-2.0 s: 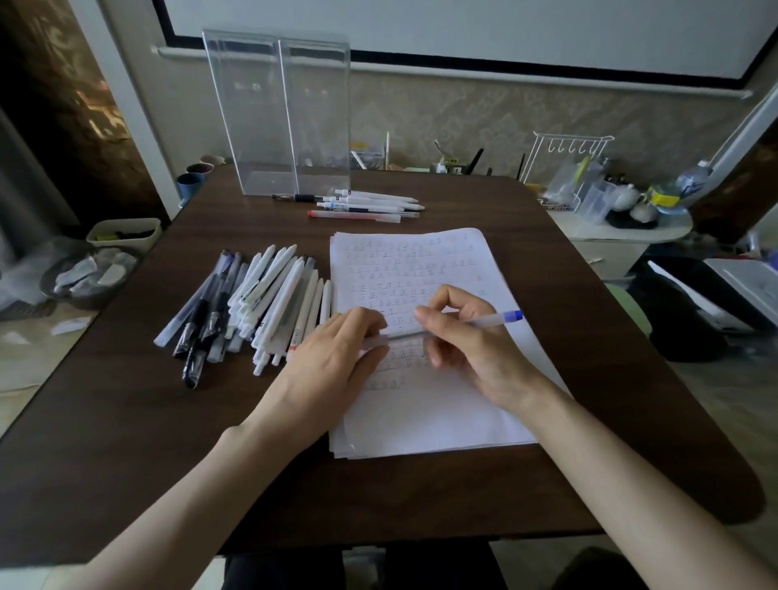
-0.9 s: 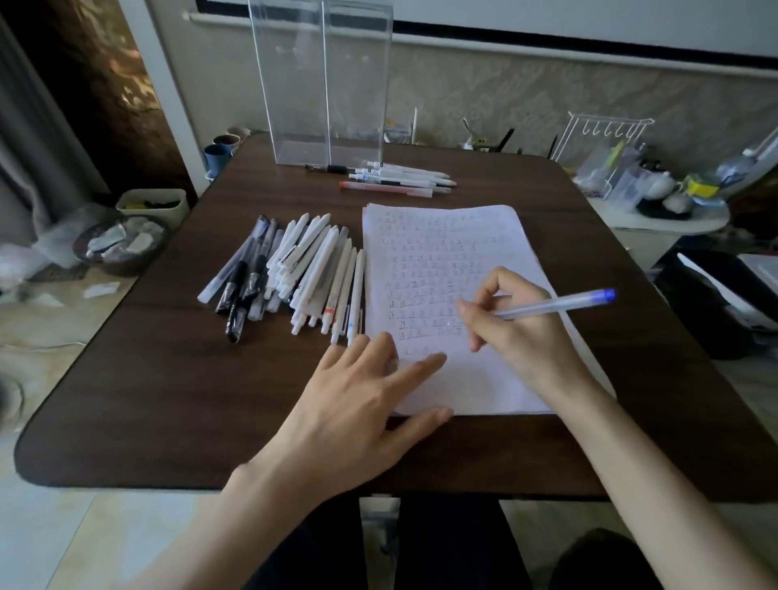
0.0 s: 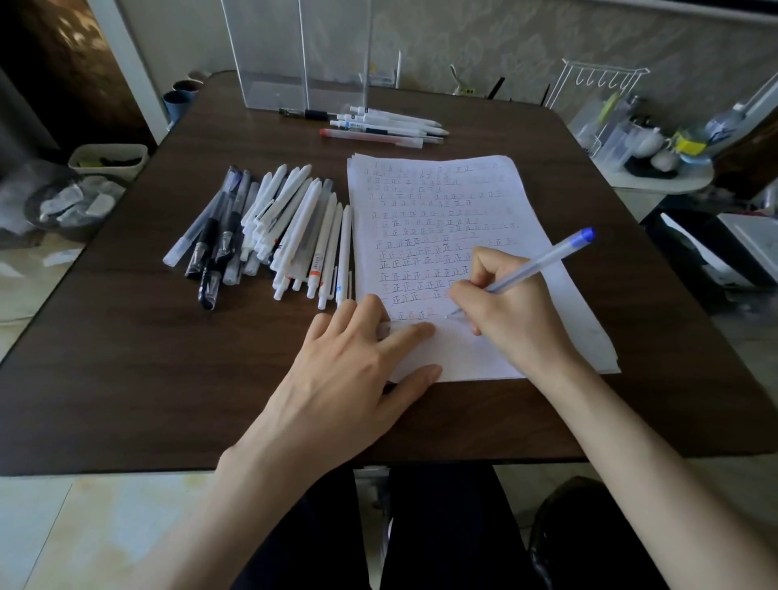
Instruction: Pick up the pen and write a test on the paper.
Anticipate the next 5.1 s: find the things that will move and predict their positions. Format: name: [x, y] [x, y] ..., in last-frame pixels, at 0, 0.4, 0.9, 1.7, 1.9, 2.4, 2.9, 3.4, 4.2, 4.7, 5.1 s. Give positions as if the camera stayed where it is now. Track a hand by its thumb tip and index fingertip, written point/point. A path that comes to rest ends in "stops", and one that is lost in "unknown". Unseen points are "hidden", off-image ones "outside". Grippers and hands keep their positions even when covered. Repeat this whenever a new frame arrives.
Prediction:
clear pen with blue end: [523, 274] [518, 281] [558, 273] outside outside outside hidden hidden hidden hidden hidden
clear pen with red end: [371, 139] [371, 139] [371, 139] [371, 139] [371, 139] [371, 139] [371, 139] [371, 139] [379, 131] [483, 204] [487, 217]
left hand: [435, 363]/[425, 327] [381, 312]/[395, 289] [453, 300]/[442, 288] [738, 414]/[695, 420] outside outside/[774, 456] outside [424, 238]/[421, 220] [400, 246]/[392, 249] [432, 224]/[414, 232] [448, 245]/[442, 244]
right hand: [454, 284]/[485, 297] [447, 280]/[476, 298] [476, 254]/[500, 282] outside outside outside outside [499, 199]/[488, 200] [397, 124]/[405, 126] [454, 215]/[447, 218] [452, 230]/[445, 230]

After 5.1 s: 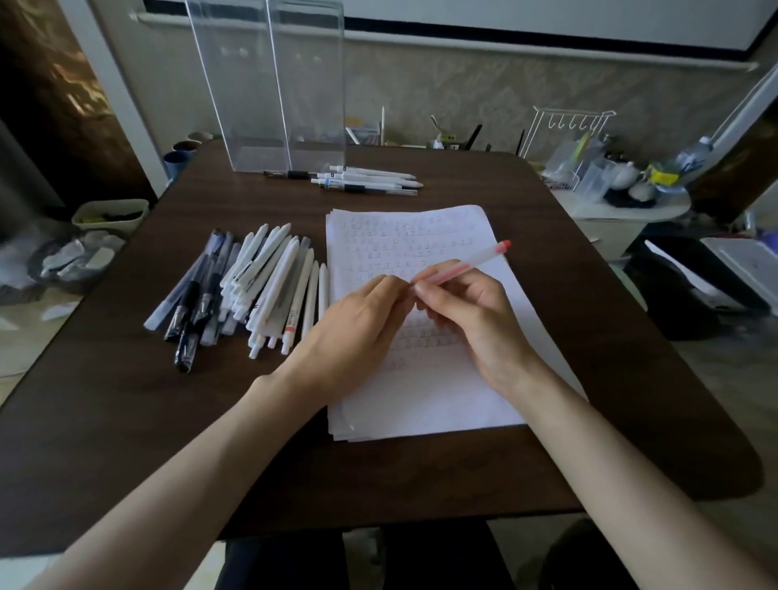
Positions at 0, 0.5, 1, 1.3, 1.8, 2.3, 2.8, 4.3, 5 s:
clear pen with red end: [452, 270] [462, 266] [454, 281] [471, 296] [458, 298] [462, 298] [492, 304] hidden hidden
left hand: [414, 300]/[411, 297] [423, 308]/[394, 266] [399, 384]/[386, 369] [395, 392]/[394, 375] [390, 386]/[393, 379] [387, 386]/[395, 380] [371, 353]/[366, 317] [706, 523]/[683, 426] [543, 353]/[526, 316]
right hand: [417, 286]/[411, 286] [437, 271]/[429, 282] [403, 306]/[416, 312] [407, 312]/[435, 330] [409, 316]/[435, 340] [408, 316]/[433, 340] [411, 289]/[419, 310] outside [611, 321]/[594, 319]

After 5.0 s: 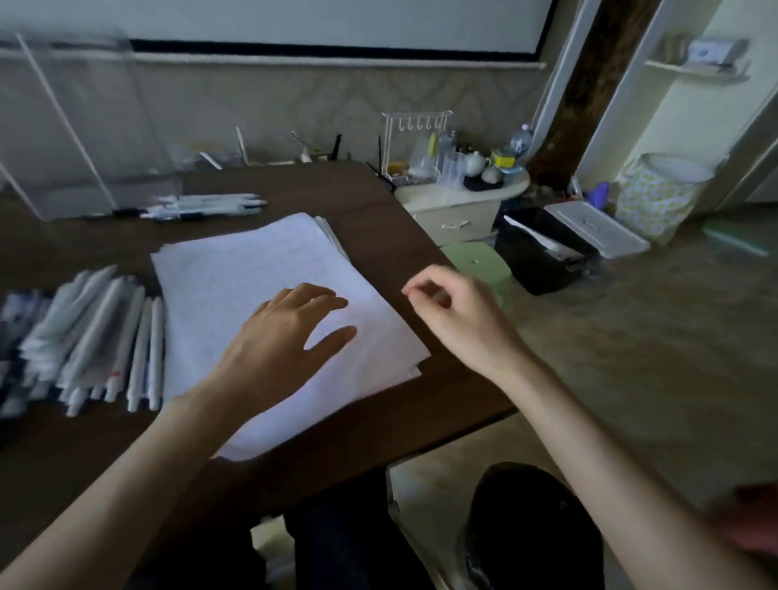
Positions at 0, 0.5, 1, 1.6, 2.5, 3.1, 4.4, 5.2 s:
clear pen with black grip: [207, 214] [207, 214] [217, 217] [233, 266] [283, 288] [332, 312] [322, 313] [313, 310]
left hand: [354, 332]/[351, 303] [221, 314]/[213, 305] [218, 311]/[212, 299] [194, 282]/[172, 245] [240, 311]/[225, 299] [264, 389]/[244, 350] [258, 391]/[257, 345] [224, 355]/[229, 339]
right hand: [410, 291]/[400, 293] [231, 230]/[222, 229] [237, 210]/[236, 208] [245, 264]/[227, 264] [263, 280]/[234, 302] [278, 342]/[306, 341] [273, 344]/[301, 344] [273, 290]/[262, 328]

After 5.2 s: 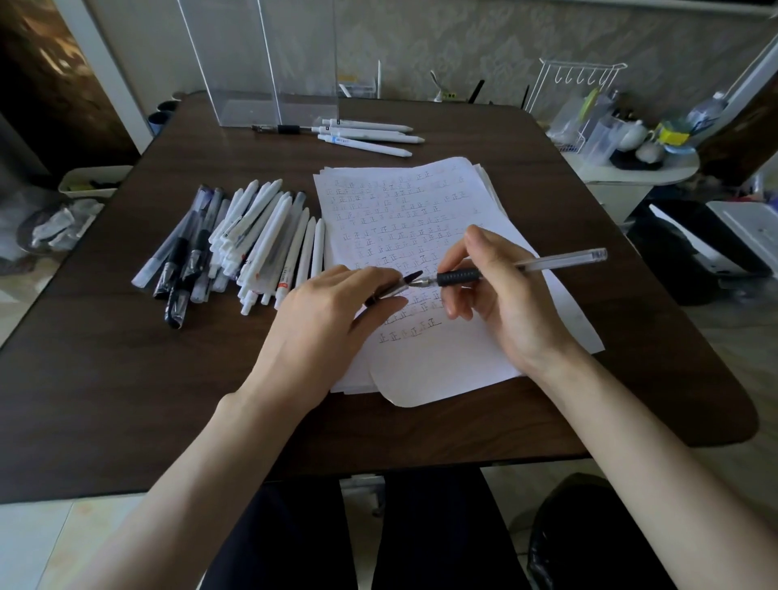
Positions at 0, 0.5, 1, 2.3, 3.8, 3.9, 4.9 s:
clear pen with black grip: [511, 268] [508, 269] [463, 238] [298, 246] stops
white click pen with blue label: [366, 146] [366, 146] [366, 146] [364, 140] [480, 223] [497, 228] [510, 257]
left hand: [402, 294]/[397, 277] [412, 302]/[406, 283] [399, 277]/[398, 270] [388, 306]/[378, 287] [407, 310]/[382, 272] [414, 310]/[389, 274] [438, 355]/[416, 280]
right hand: [464, 235]/[441, 274] [455, 239]/[462, 278] [405, 221]/[413, 262] [375, 156]/[372, 141] [439, 233]/[469, 234] [474, 208]/[479, 201] [445, 283]/[474, 291]

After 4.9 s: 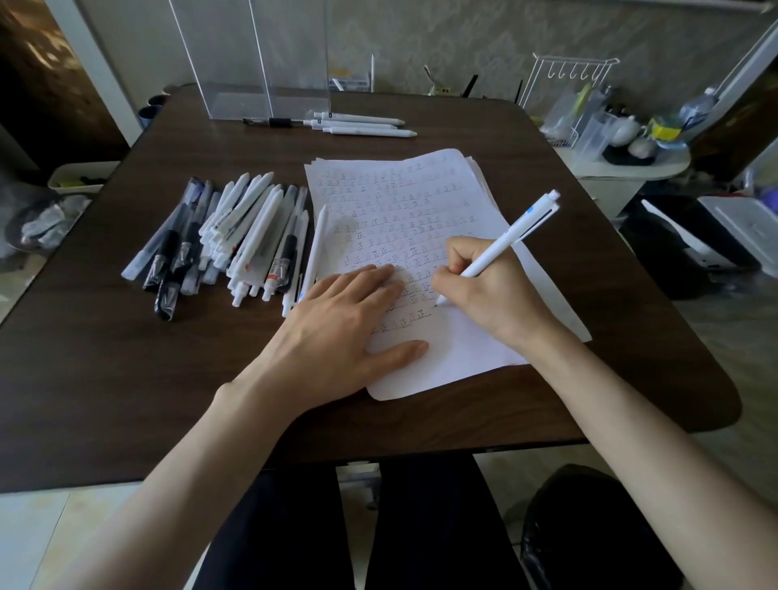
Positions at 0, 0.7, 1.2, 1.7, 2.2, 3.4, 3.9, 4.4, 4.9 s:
white click pen with blue label: [498, 247] [494, 252] [517, 263] [404, 298] [269, 154] [278, 189] stops
white click pen with black logo: [371, 131] [371, 131] [371, 131] [371, 131] [347, 120] [499, 229] [546, 235] [521, 248] [515, 249]
left hand: [428, 344]/[407, 271] [427, 343]/[408, 268] [431, 338]/[403, 267] [430, 385]/[433, 321] [318, 222]/[303, 190] [455, 312]/[432, 262] [466, 337]/[436, 271] [491, 413]/[454, 337] [489, 411]/[452, 339]
right hand: [435, 274]/[463, 281] [432, 278]/[462, 289] [422, 253]/[440, 265] [429, 257]/[402, 231] [360, 133]/[340, 106] [433, 242]/[471, 257] [531, 186]/[495, 189] [449, 269]/[480, 277] [446, 272]/[480, 279]

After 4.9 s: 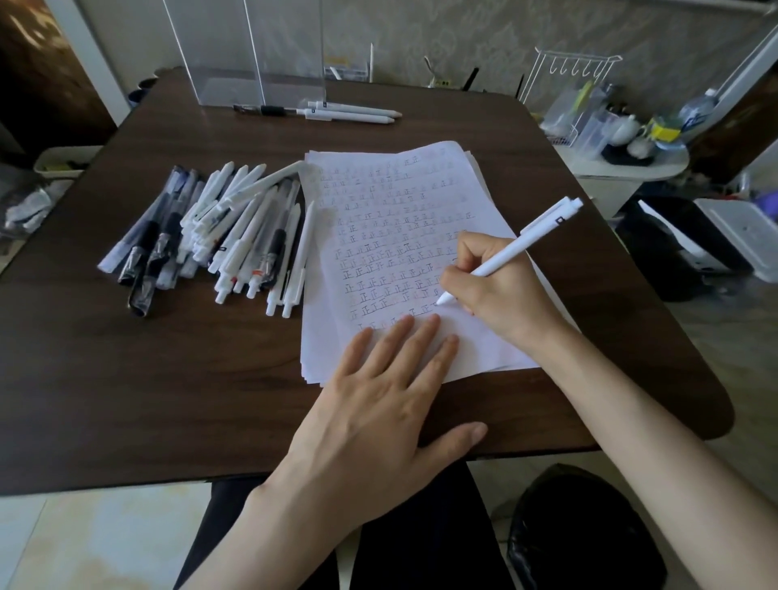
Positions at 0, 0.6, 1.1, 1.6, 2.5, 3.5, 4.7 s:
white click pen with black logo: [511, 251] [507, 252] [488, 288] [419, 319] [238, 170] stops
white click pen with black logo: [350, 117] [350, 117] [350, 117] [350, 117] [336, 111] [455, 161] [529, 249]
left hand: [479, 419]/[443, 342] [479, 418]/[443, 345] [478, 402]/[447, 324] [474, 406]/[456, 330] [256, 185]/[251, 165] [302, 217]/[297, 210] [465, 377]/[457, 310]
right hand: [439, 273]/[474, 280] [436, 276]/[469, 286] [424, 264]/[427, 249] [426, 273]/[399, 252] [354, 113]/[339, 103] [396, 187]/[439, 192] [451, 262]/[480, 281]

